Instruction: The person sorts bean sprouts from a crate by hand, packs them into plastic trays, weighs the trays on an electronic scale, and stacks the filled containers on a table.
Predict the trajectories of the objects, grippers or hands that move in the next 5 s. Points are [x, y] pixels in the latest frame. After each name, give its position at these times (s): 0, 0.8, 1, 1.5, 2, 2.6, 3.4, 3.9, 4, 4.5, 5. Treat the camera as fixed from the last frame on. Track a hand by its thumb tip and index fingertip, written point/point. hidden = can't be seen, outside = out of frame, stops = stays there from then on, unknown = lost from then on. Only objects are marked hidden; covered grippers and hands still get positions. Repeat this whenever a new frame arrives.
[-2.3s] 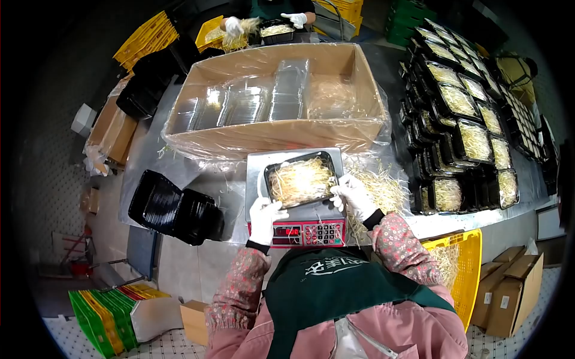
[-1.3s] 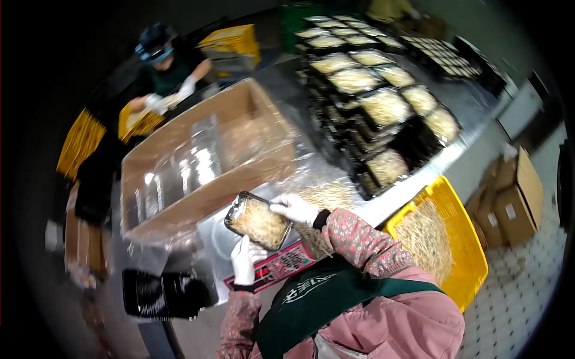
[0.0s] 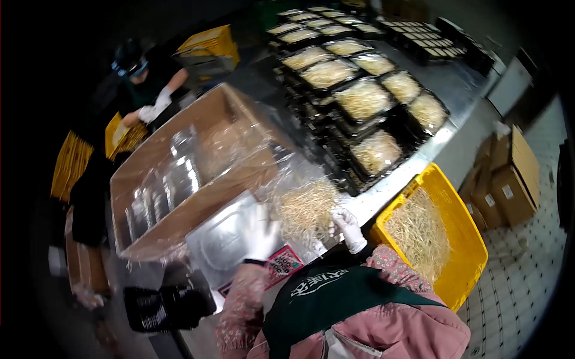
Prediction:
black plastic tray: [188, 304] [175, 304] [151, 296] [309, 186] stops
bunch of bean sprouts: hidden hidden hidden hidden hidden hidden [429, 271] [471, 238] [458, 220] [447, 232] [447, 232]
left hand: [278, 224]/[266, 207] [183, 307]/[180, 308] [162, 300]/[163, 303] [306, 207]/[311, 202] [397, 234]/[401, 221] [419, 287]/[416, 278] [418, 268]/[408, 276] [457, 248]/[454, 245] [440, 240]/[434, 238] [431, 225]/[440, 215] [437, 223]/[445, 212]
right hand: [334, 216]/[331, 213] [277, 240]/[273, 239] [277, 248]/[272, 247] [349, 272]/[347, 267] [455, 272]/[465, 266] [419, 290]/[429, 271] [415, 287]/[414, 282] [462, 263]/[470, 245] [455, 253]/[464, 235] [441, 231]/[451, 224] [446, 231]/[447, 227]

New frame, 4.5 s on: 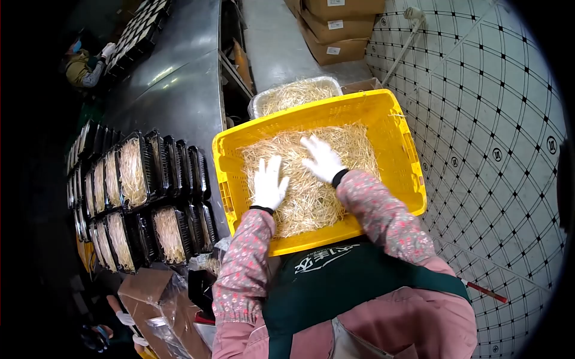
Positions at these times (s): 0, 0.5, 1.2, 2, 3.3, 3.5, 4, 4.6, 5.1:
bunch of bean sprouts: [296, 175] [296, 175] [286, 163] [297, 201] [301, 181] [302, 182] [289, 171] [304, 182] [309, 190]
left hand: [286, 179]/[279, 159] [286, 173]/[278, 153] [288, 171]/[272, 157] [292, 228]/[273, 187] [294, 197]/[279, 160] [292, 198]/[282, 186] [285, 216]/[288, 195] [308, 197]/[283, 168] [300, 205]/[286, 182]
right hand: [304, 162]/[304, 140] [308, 156]/[307, 146] [290, 172]/[290, 148] [319, 212]/[291, 177] [314, 198]/[303, 157] [319, 182]/[312, 173] [304, 179]/[292, 156] [321, 196]/[310, 164] [323, 153]/[324, 145]

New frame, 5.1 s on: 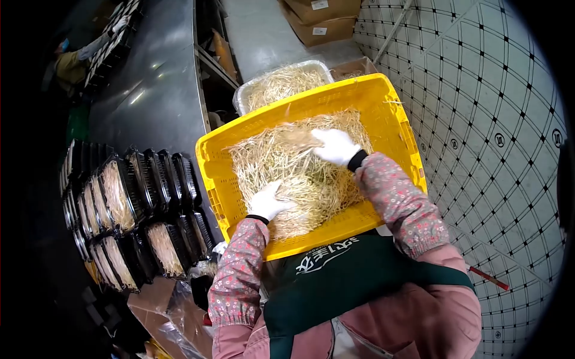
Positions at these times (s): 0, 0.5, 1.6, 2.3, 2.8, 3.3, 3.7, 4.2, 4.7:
black plastic tray: [200, 292] [200, 292] [205, 294] [206, 321] outside outside outside outside outside
bunch of bean sprouts: [301, 193] [281, 207] [275, 208] [229, 264] outside outside outside outside [225, 356]
left hand: [294, 205]/[277, 181] [254, 200]/[256, 192] [206, 312]/[208, 312] [209, 338]/[203, 337] outside outside outside outside [233, 357]/[221, 358]
right hand: [313, 150]/[314, 141] [278, 203]/[277, 168] [297, 212]/[279, 176] [254, 261]/[217, 227] outside outside [216, 348]/[212, 345] [201, 325]/[199, 321] [225, 346]/[213, 347]

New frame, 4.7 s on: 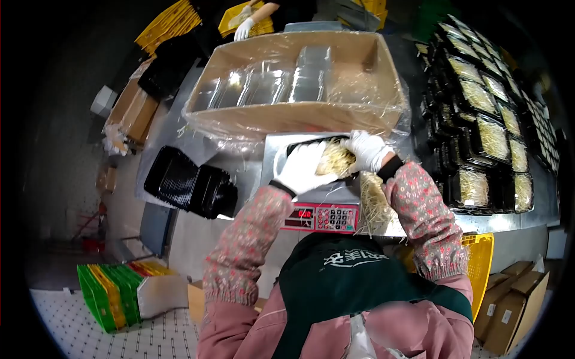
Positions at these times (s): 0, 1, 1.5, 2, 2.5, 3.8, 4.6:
clear plastic lid: hidden hidden hidden hidden hidden [317, 138] [321, 158]
left hand: [334, 176]/[323, 146] [291, 162]/[286, 142] [333, 179]/[323, 147] [337, 176]/[325, 141] [334, 158]/[331, 141] [225, 131]/[271, 129] [290, 145]/[284, 141]
right hand: [352, 172]/[344, 145] [312, 224]/[304, 210] [325, 164]/[329, 141] [371, 121]/[386, 92] [366, 88]/[367, 80] [346, 144]/[344, 137] [342, 137]/[343, 134]

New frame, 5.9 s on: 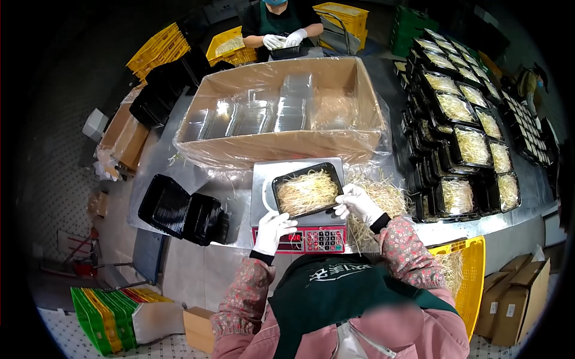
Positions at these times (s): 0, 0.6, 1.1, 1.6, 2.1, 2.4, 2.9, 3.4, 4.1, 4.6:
black plastic tray: [307, 191] [301, 186] [313, 205] [468, 200] [474, 203] [474, 197] stops
black plastic tray: [204, 219] [204, 219] [204, 219] [204, 219] [204, 219] [197, 226] [190, 227] [405, 186] [399, 198] [399, 198]
clear plastic lid: [307, 190] [301, 186] [312, 204] [468, 200] [474, 202] [475, 197] stops
bunch of bean sprouts: [307, 192] [294, 189] [313, 206] [468, 200] [474, 203] [475, 197] stops
bunch of bean sprouts: hidden hidden hidden hidden hidden hidden hidden hidden [427, 287] [445, 279]
left hand: [283, 214]/[284, 215] [295, 203]/[312, 210] [292, 210]/[296, 218] [346, 202]/[341, 178] [283, 197]/[284, 184] [197, 223]/[185, 220] [185, 227]/[181, 235] [393, 199]/[397, 196] [416, 283]/[442, 277] [428, 273]/[450, 266]
right hand: [338, 197]/[343, 195] [281, 173]/[286, 148] [327, 192]/[327, 190] [476, 220]/[481, 219] [485, 216]/[489, 222] [467, 238]/[467, 232] [423, 232]/[423, 224] [408, 268]/[407, 263] [413, 301]/[439, 285] [433, 294]/[454, 281]

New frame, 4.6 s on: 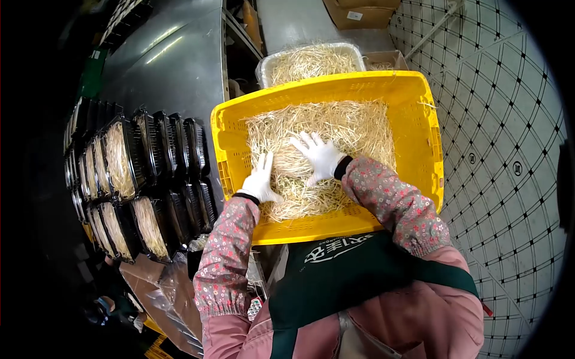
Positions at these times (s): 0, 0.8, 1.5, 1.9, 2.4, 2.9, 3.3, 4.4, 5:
bunch of bean sprouts: [289, 163] [283, 166] [353, 124] [358, 128] [353, 120] [333, 122] [292, 134] [293, 161] [299, 170]
left hand: [279, 200]/[270, 152] [274, 188]/[268, 165] [293, 159]/[278, 123] [290, 154]/[291, 139] [269, 175]/[259, 155] [278, 166]/[253, 155] [255, 172]/[238, 156] [280, 177]/[273, 157] [283, 197]/[278, 180]
right hand: [311, 186]/[294, 140] [299, 170]/[288, 144] [341, 136]/[364, 104] [353, 134]/[351, 124] [352, 110]/[373, 102] [330, 129]/[346, 108] [307, 144]/[294, 113] [311, 176]/[297, 141] [315, 156]/[315, 148]

